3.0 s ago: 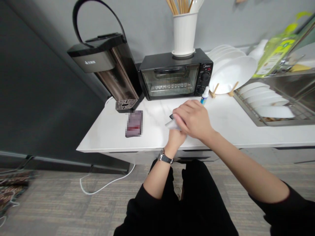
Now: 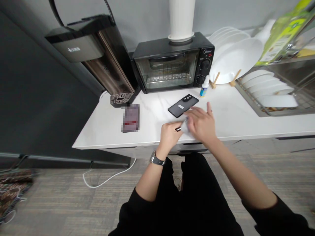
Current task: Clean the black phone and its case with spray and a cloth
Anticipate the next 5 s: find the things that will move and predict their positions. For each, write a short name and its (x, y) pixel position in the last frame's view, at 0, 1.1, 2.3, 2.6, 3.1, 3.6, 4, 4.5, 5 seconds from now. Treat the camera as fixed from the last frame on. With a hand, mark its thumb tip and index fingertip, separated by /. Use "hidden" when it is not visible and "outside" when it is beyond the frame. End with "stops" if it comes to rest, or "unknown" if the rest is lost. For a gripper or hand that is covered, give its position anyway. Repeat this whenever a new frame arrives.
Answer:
light grey cleaning cloth: (186, 125) (203, 117) (182, 136) (186, 129) (176, 132) (176, 131) (174, 134) (174, 132) (180, 126)
left hand: (184, 127)/(185, 131) (188, 128)/(191, 126) (185, 131)/(185, 134) (186, 130)/(188, 132) (183, 127)/(182, 133) (184, 127)/(182, 133) (182, 127)/(180, 134) (181, 128)/(180, 133) (183, 127)/(183, 132)
right hand: (190, 118)/(184, 114) (206, 111)/(199, 108) (185, 131)/(183, 117) (191, 123)/(188, 114) (183, 124)/(177, 116) (185, 120)/(179, 116) (179, 123)/(175, 119) (179, 124)/(175, 118) (185, 120)/(180, 116)

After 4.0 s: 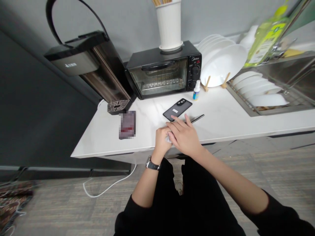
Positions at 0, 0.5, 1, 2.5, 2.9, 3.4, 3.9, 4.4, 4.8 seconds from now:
black smartphone: (188, 124) (189, 122) (188, 124) (181, 116) (180, 116) (179, 116) (180, 119) (182, 118) (183, 119)
light grey cleaning cloth: (169, 138) (169, 135) (175, 129) hidden hidden (171, 112) (168, 115) (177, 113) (178, 113)
left hand: (177, 131)/(176, 137) (176, 131)/(176, 137) (178, 130)/(178, 135) (188, 116)/(185, 115) unknown
right hand: (174, 127)/(170, 123) (173, 127)/(170, 122) (179, 123)/(174, 119) (195, 102)/(177, 112) (163, 105)/(172, 113) (168, 104)/(175, 110) (171, 97)/(175, 106) (173, 93)/(178, 103) (176, 94)/(184, 105)

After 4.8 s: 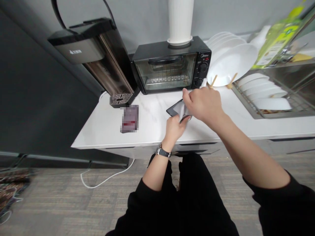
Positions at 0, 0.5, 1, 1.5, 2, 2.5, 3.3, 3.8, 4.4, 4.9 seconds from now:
black smartphone: (186, 117) (186, 117) (186, 118) (186, 117) (185, 118) (185, 118) (184, 119) (186, 119) (197, 123) (195, 125)
light grey cleaning cloth: (182, 110) (181, 111) (181, 111) (182, 109) (181, 108) (180, 114) (184, 113) (186, 113) (209, 117) (205, 117)
right hand: (182, 91)/(189, 103) (183, 88)/(189, 103) (188, 92)/(186, 104) (183, 95)/(183, 105) (182, 98)/(182, 105) (182, 103)/(181, 106) (175, 100)/(182, 108) (181, 96)/(190, 107) (212, 117)/(214, 123) (208, 113)/(208, 123)

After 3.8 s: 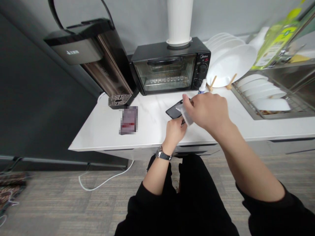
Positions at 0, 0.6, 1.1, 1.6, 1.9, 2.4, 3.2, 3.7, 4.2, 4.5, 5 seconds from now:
black smartphone: (186, 120) (197, 124) (195, 127) (200, 127) stops
light grey cleaning cloth: (186, 114) (209, 118) (205, 118) (185, 126) (202, 123) (208, 124) (192, 134) (199, 134) (204, 131) (187, 135) (189, 133)
left hand: (184, 122)/(184, 125) (191, 127)/(196, 122) (193, 136)/(194, 127) (184, 137)/(184, 114) (191, 141)/(182, 112) (191, 141)/(184, 112) (187, 140)/(184, 113) (188, 141)/(185, 113) (190, 141)/(185, 113) (184, 140)/(185, 114) (188, 141)/(186, 114)
right hand: (181, 98)/(189, 109) (212, 118)/(214, 124) (208, 114)/(208, 124) (184, 136)/(183, 122) (197, 126)/(198, 114) (201, 127)/(202, 114) (192, 143)/(189, 128) (194, 145)/(193, 128) (199, 139)/(198, 123) (185, 145)/(185, 128) (187, 149)/(185, 131)

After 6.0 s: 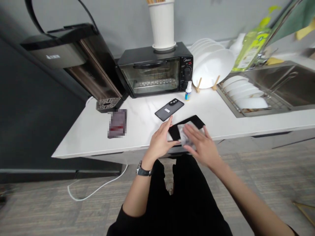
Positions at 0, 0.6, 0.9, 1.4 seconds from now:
light grey cleaning cloth: (188, 134) (189, 125) (189, 133) (194, 126)
right hand: (182, 144)/(181, 127) (181, 134)/(183, 120) (183, 141)/(182, 125) (186, 136)/(187, 121)

